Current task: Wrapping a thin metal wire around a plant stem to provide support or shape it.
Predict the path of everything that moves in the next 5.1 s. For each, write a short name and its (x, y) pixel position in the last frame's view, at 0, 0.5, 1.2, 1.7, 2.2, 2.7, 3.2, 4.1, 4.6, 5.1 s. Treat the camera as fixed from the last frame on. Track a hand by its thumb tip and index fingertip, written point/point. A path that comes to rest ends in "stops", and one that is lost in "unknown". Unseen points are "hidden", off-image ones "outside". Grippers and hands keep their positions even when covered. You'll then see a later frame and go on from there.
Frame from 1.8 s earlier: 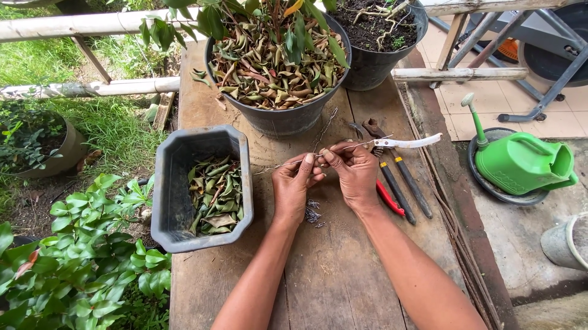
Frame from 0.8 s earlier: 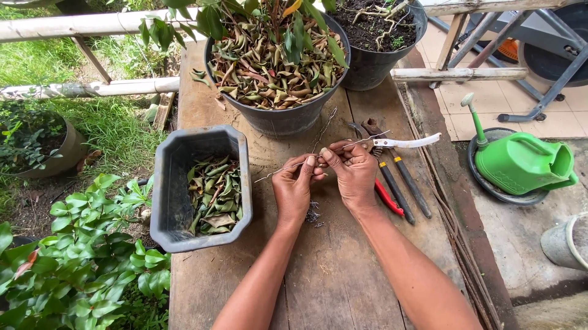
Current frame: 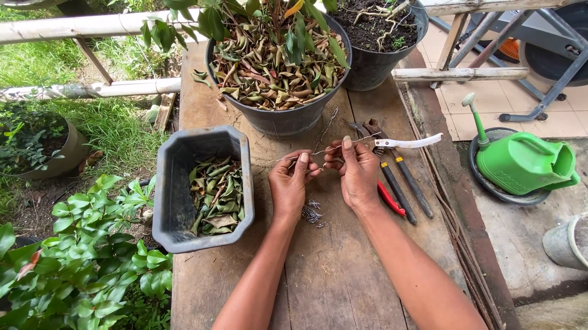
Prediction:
thin metal wire: (318, 153) (316, 151) (321, 145) (332, 147) (339, 150) (348, 155) (346, 153) (349, 157) (338, 151) (337, 150)
left hand: (304, 155)/(308, 152) (300, 153)/(305, 149) (285, 149)/(296, 145) (292, 151)/(301, 145) (284, 150)/(298, 147) (288, 151)/(300, 149) (288, 148)/(299, 148) (304, 154)/(309, 154) (293, 151)/(300, 151) (294, 151)/(304, 149)
right hand: (347, 139)/(334, 143) (355, 136)/(338, 139) (370, 135)/(353, 137) (362, 136)/(348, 136) (340, 141)/(329, 145) (327, 148)/(322, 152) (331, 146)/(326, 148) (318, 156)/(318, 155) (331, 147)/(326, 151) (327, 147)/(323, 148)

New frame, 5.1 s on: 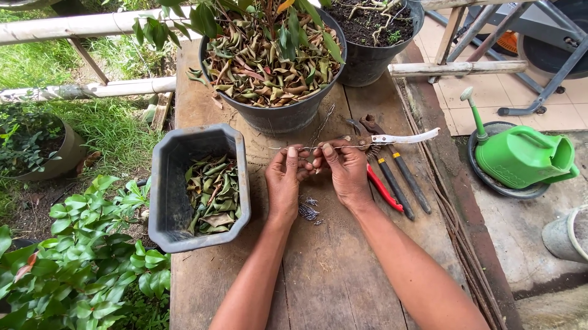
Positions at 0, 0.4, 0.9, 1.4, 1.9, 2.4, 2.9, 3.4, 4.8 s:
thin metal wire: (334, 148) (332, 146) (333, 147) (332, 149) (330, 151) (329, 145) (322, 148) stops
left hand: (291, 149)/(301, 146) (297, 151)/(305, 149) (302, 152)/(309, 151) (303, 153)/(309, 151) (306, 153)/(311, 151) (300, 151)/(306, 148) (305, 154)/(307, 150) (308, 154)/(311, 150) (312, 155)/(314, 151)
right hand: (325, 145)/(320, 146) (329, 143)/(324, 147) (326, 144)/(320, 148) (326, 143)/(320, 152) (322, 148)/(323, 153) (347, 136)/(333, 145) (348, 134)/(330, 145) (355, 133)/(343, 142) (321, 148)/(323, 150)

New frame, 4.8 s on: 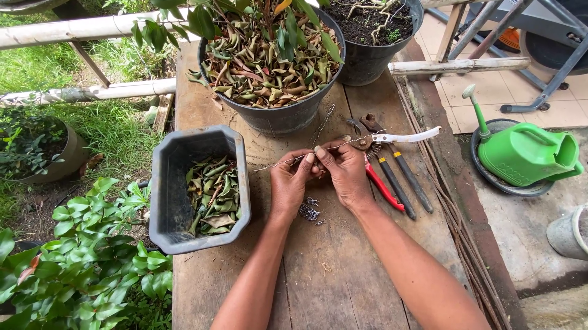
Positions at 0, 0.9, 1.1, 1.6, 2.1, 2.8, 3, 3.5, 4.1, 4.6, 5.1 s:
thin metal wire: (319, 151) (337, 148) (343, 144) (345, 147) (344, 148) (343, 150) (343, 150) (344, 151) (346, 152) (344, 148) (335, 147)
left hand: (310, 156)/(312, 152) (279, 149)/(296, 149) (283, 149)/(295, 145) (286, 151)/(295, 147) (299, 154)/(301, 151) (310, 155)/(309, 154) (306, 155)/(307, 155) (300, 155)/(303, 152) (291, 152)/(293, 148) (291, 151)/(294, 148) (286, 150)/(288, 148)
right hand: (319, 149)/(321, 150) (328, 142)/(324, 148) (339, 138)/(333, 144) (322, 146)/(320, 148) (319, 146)/(316, 150) (314, 150)/(315, 157) (314, 150)/(314, 156) (315, 149)/(315, 154) (318, 146)/(315, 150) (320, 145)/(318, 148) (321, 143)/(318, 147)

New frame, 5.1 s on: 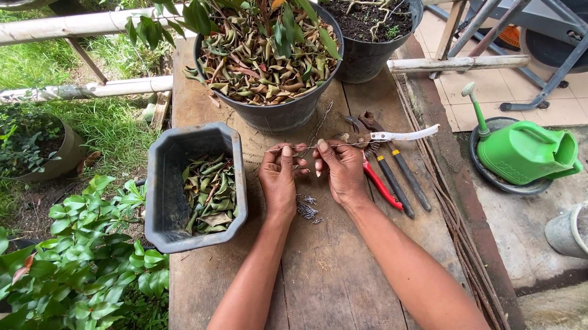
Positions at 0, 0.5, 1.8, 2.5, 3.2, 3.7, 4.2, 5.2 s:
thin metal wire: (334, 145) (326, 147) (322, 150) (320, 143) stops
right hand: (321, 140)/(318, 145) (317, 143)/(315, 147) (317, 148)/(318, 151) (335, 134)/(324, 143) (333, 135)/(327, 139) (321, 144)/(326, 141) (334, 136)/(334, 138) (327, 139)/(335, 139)

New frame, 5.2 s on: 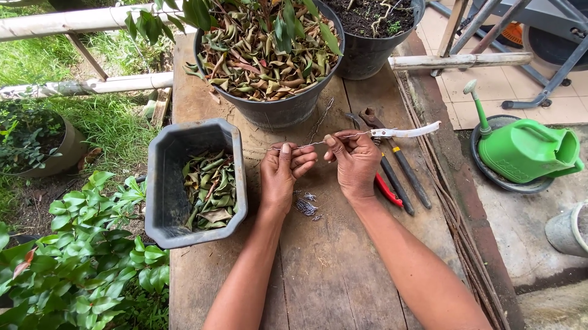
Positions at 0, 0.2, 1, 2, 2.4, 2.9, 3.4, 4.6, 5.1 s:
thin metal wire: (322, 142) (321, 141) (322, 144) (320, 142) (322, 143) (319, 140) (317, 140) (336, 141) (348, 144)
left hand: (282, 145)/(292, 144) (281, 145)/(291, 144) (301, 149)/(300, 149) (301, 147)/(299, 148) (302, 148)/(299, 148) (298, 146)/(294, 145) (295, 146)/(291, 144) (295, 145)/(304, 141) (292, 146)/(303, 143)
right hand: (328, 136)/(335, 136) (329, 135)/(337, 136) (316, 145)/(324, 142) (323, 139)/(327, 138) (323, 137)/(328, 137) (342, 129)/(333, 137) (366, 124)/(341, 131) (327, 138)/(325, 139) (319, 141)/(319, 146)

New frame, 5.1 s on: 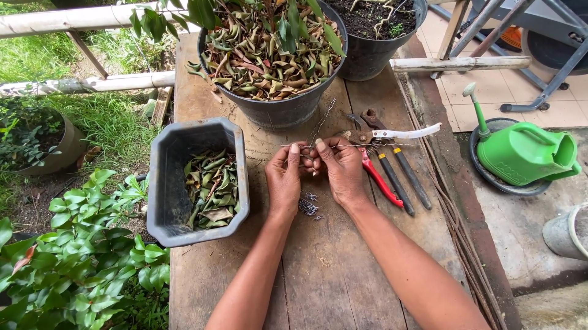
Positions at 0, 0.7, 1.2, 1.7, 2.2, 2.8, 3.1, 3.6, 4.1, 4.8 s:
thin metal wire: (349, 145) (351, 143) (349, 146) (344, 142) (339, 144) (337, 140) (337, 140) (333, 140) (329, 139) (326, 140)
left hand: (294, 146)/(305, 143) (293, 146)/(298, 144) (291, 145)/(296, 145) (289, 143)/(292, 143) (287, 146)/(298, 143) (290, 145)/(297, 140) (292, 145)/(300, 143) stops
right hand: (320, 141)/(320, 146) (328, 137)/(325, 144) (318, 142)/(318, 148) (323, 139)/(321, 142) (323, 140)/(319, 143) (327, 137)/(322, 139) stops

